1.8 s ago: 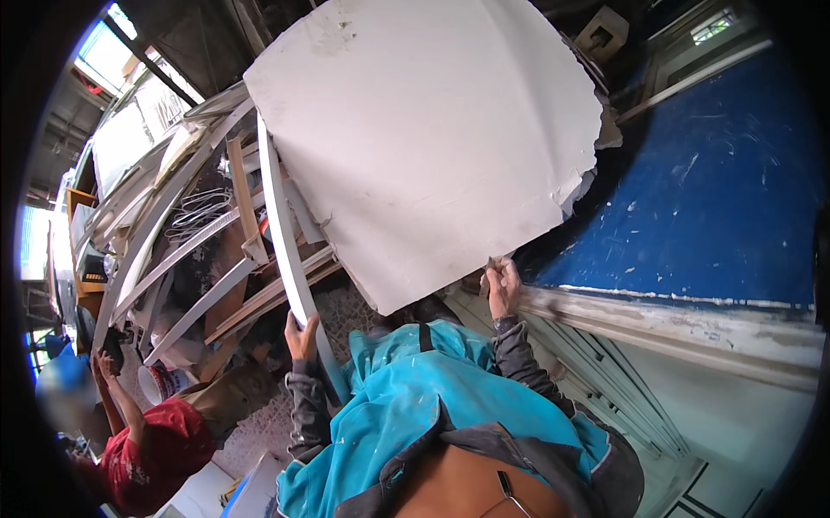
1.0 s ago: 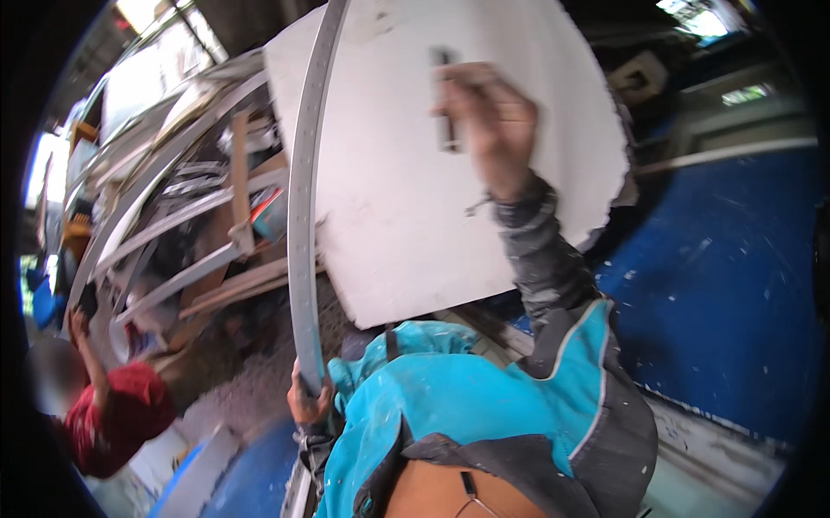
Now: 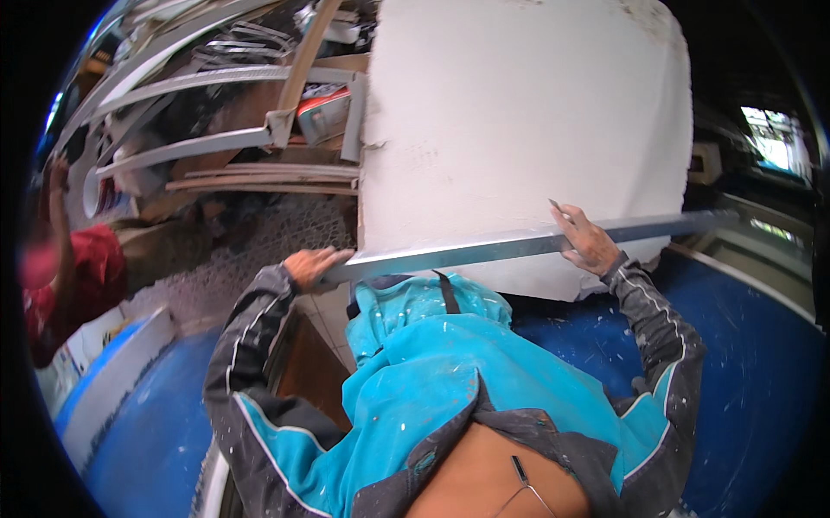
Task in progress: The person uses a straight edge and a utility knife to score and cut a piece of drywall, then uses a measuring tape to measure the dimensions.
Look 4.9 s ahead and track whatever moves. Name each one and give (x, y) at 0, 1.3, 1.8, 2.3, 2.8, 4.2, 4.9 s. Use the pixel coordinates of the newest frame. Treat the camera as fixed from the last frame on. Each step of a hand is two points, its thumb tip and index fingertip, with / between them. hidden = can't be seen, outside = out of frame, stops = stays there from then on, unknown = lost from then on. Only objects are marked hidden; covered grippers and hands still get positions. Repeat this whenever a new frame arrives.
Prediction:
long metal straight edge: (512, 245) (500, 225) (509, 230) (527, 236) (521, 234) (530, 224) (526, 225)
utility knife blade: (560, 212) (557, 220) (560, 225) (559, 238) (558, 238) (619, 211) (607, 214)
left hand: (335, 286)/(350, 250) (434, 199)/(375, 212) (440, 206)/(388, 209) (429, 208)/(379, 207) (429, 207)/(377, 207) (434, 199)/(381, 201) (438, 197)/(385, 198)
right hand: (569, 253)/(554, 208) (560, 250)/(552, 215) (563, 249)/(557, 221) (563, 251)/(555, 232) (563, 252)/(556, 234) (607, 249)/(615, 218) (609, 256)/(609, 219)

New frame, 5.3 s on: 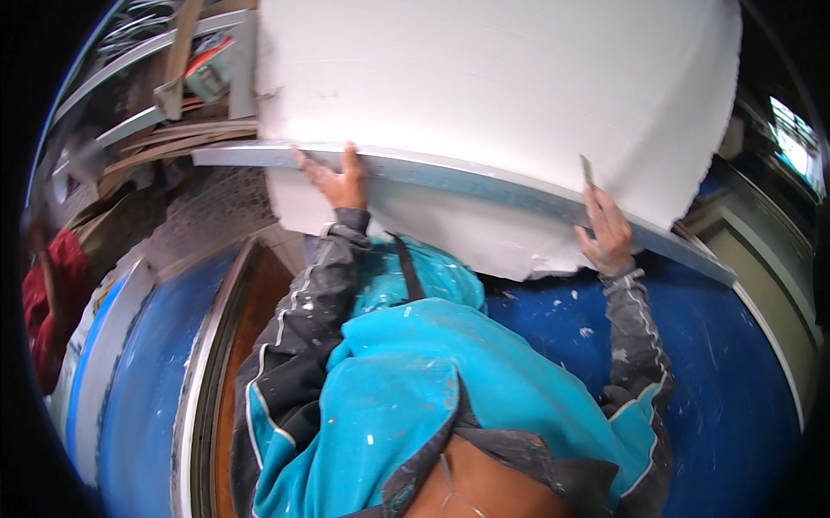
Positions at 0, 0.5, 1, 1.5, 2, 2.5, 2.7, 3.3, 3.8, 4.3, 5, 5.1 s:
long metal straight edge: (456, 177) (434, 173) (434, 173) (441, 173) (445, 173) (456, 177) (458, 177) (451, 169) (459, 173) (463, 171) (479, 178) (479, 179)
left hand: (352, 143)/(293, 148) (362, 150)/(297, 158) (365, 145)/(297, 152) (364, 146)/(298, 154) (433, 173)/(350, 157) (441, 177)/(350, 155) (443, 180)/(351, 155) (445, 170)/(350, 145) (436, 170)/(344, 149) (439, 170)/(348, 145) (430, 173)/(343, 146) (430, 173)/(343, 146)

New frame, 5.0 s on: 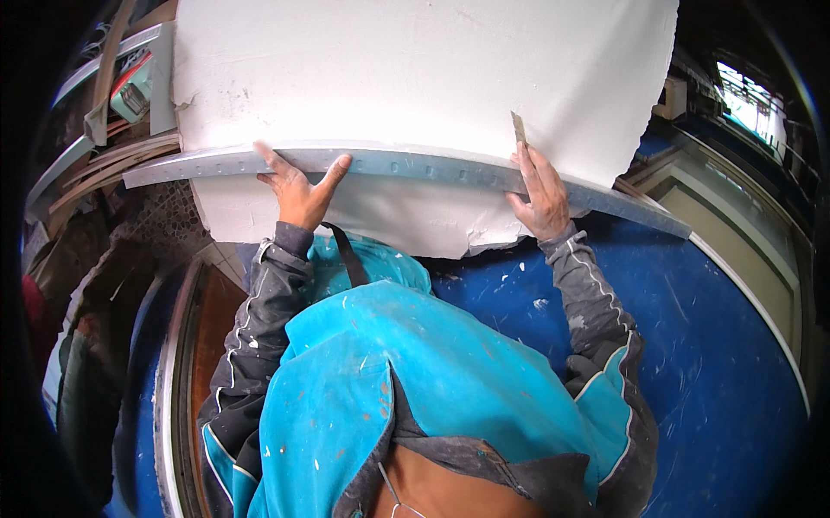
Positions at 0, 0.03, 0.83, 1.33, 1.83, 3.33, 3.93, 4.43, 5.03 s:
utility knife blade: (520, 132) (519, 132) (512, 136) (507, 140) stops

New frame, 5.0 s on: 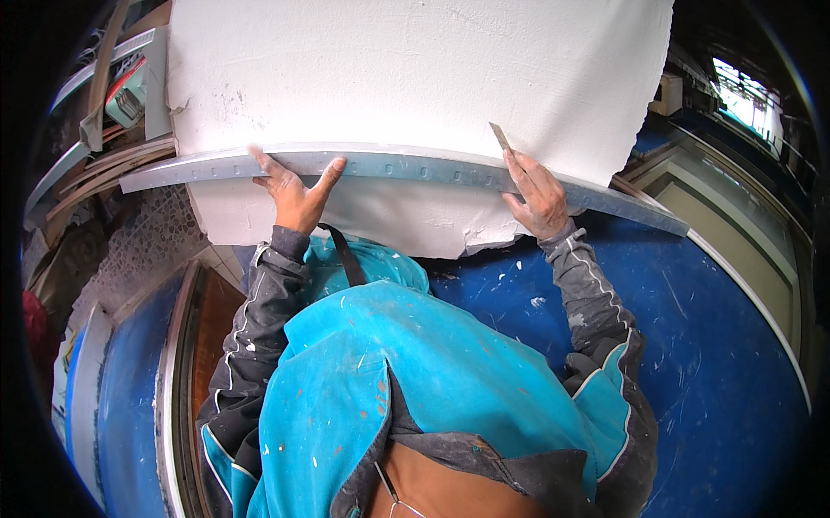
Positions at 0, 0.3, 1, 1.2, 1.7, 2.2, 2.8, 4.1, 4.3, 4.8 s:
long metal straight edge: (394, 162) (395, 163) (395, 163) (395, 163) (393, 162) (394, 161) (394, 163) (341, 160) (343, 159) (352, 161)
utility knife blade: (501, 140) (501, 139) (500, 140) (503, 138) (515, 135) (514, 133) (534, 132) (529, 136) stops
right hand: (508, 195)/(505, 151) (508, 195)/(505, 152) (508, 194)/(505, 152) (508, 194)/(507, 150) (508, 195)/(516, 147) (509, 194)/(519, 143) (517, 194)/(534, 143) (528, 185)/(531, 142) stops

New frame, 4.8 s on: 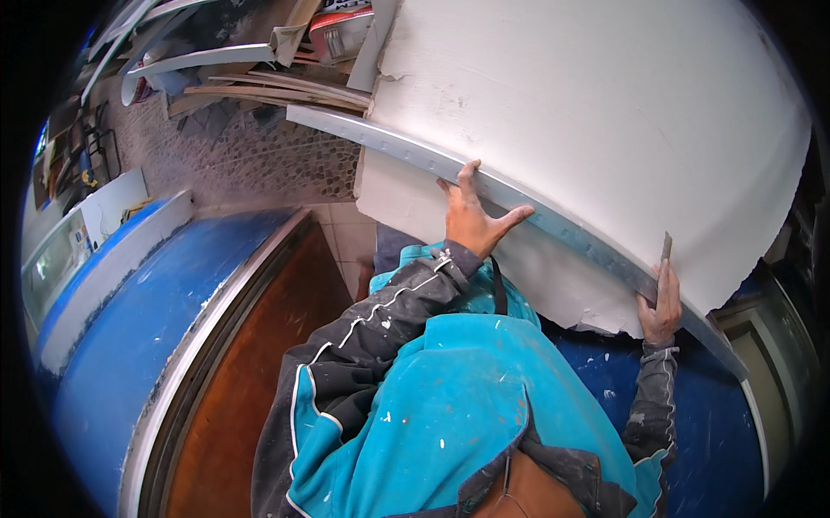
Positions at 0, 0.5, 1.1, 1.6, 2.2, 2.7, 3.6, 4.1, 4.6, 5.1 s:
long metal straight edge: (529, 208) (532, 209) (558, 226) (540, 214) (540, 212) (512, 187) (475, 163) (475, 171) (485, 176) (482, 173)
utility knife blade: (665, 250) (664, 249) (661, 249) (665, 249) (663, 248) (447, 120) (378, 113) (374, 116) (413, 135) (405, 113)
left hand: (528, 211)/(472, 162) (527, 210)/(471, 162) (515, 210)/(428, 163) (524, 213)/(484, 176) (530, 248)/(548, 219) (518, 227)/(539, 218) stops
right hand: (645, 292)/(667, 258) (644, 293)/(666, 258) (635, 296)/(662, 258) (642, 295)/(666, 258) (644, 284)/(664, 256) (457, 124)/(449, 110) (401, 121)/(389, 117) (398, 124)/(384, 123) (432, 134)/(415, 132) (415, 109)/(402, 109)

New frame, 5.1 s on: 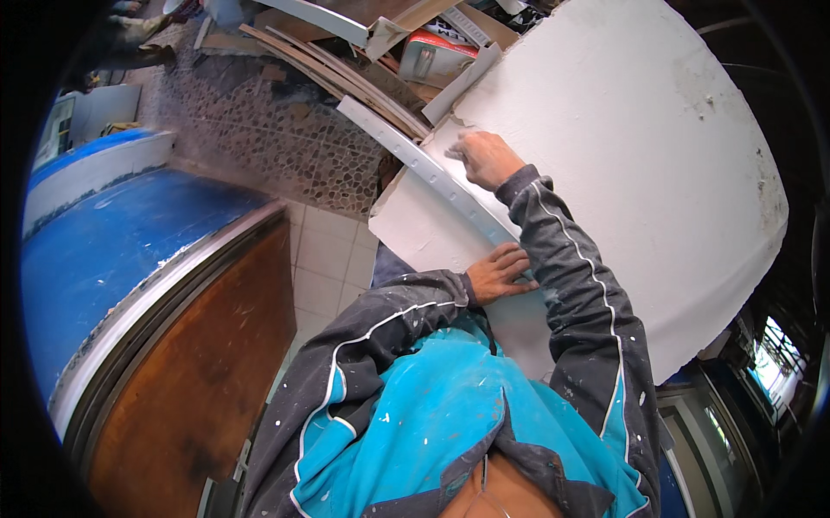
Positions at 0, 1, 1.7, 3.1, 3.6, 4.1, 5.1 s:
long metal straight edge: (495, 231) (527, 268) (525, 268) (518, 260) (482, 233) (480, 231) (496, 235)
utility knife blade: (454, 155) (470, 195) (510, 212) (512, 211) (428, 154) (421, 149) (437, 150)
left hand: (512, 286)/(532, 285) (504, 278)/(526, 273) (507, 275)/(527, 274) (507, 276)/(527, 274) (499, 283)/(514, 279) (495, 283)/(508, 281) (504, 283)/(523, 280)
right hand: (465, 156)/(452, 150) (485, 205)/(482, 202) (524, 234)/(516, 220) (526, 224)/(513, 200) (447, 165)/(434, 155) (436, 167)/(436, 167) (454, 159)/(441, 150)

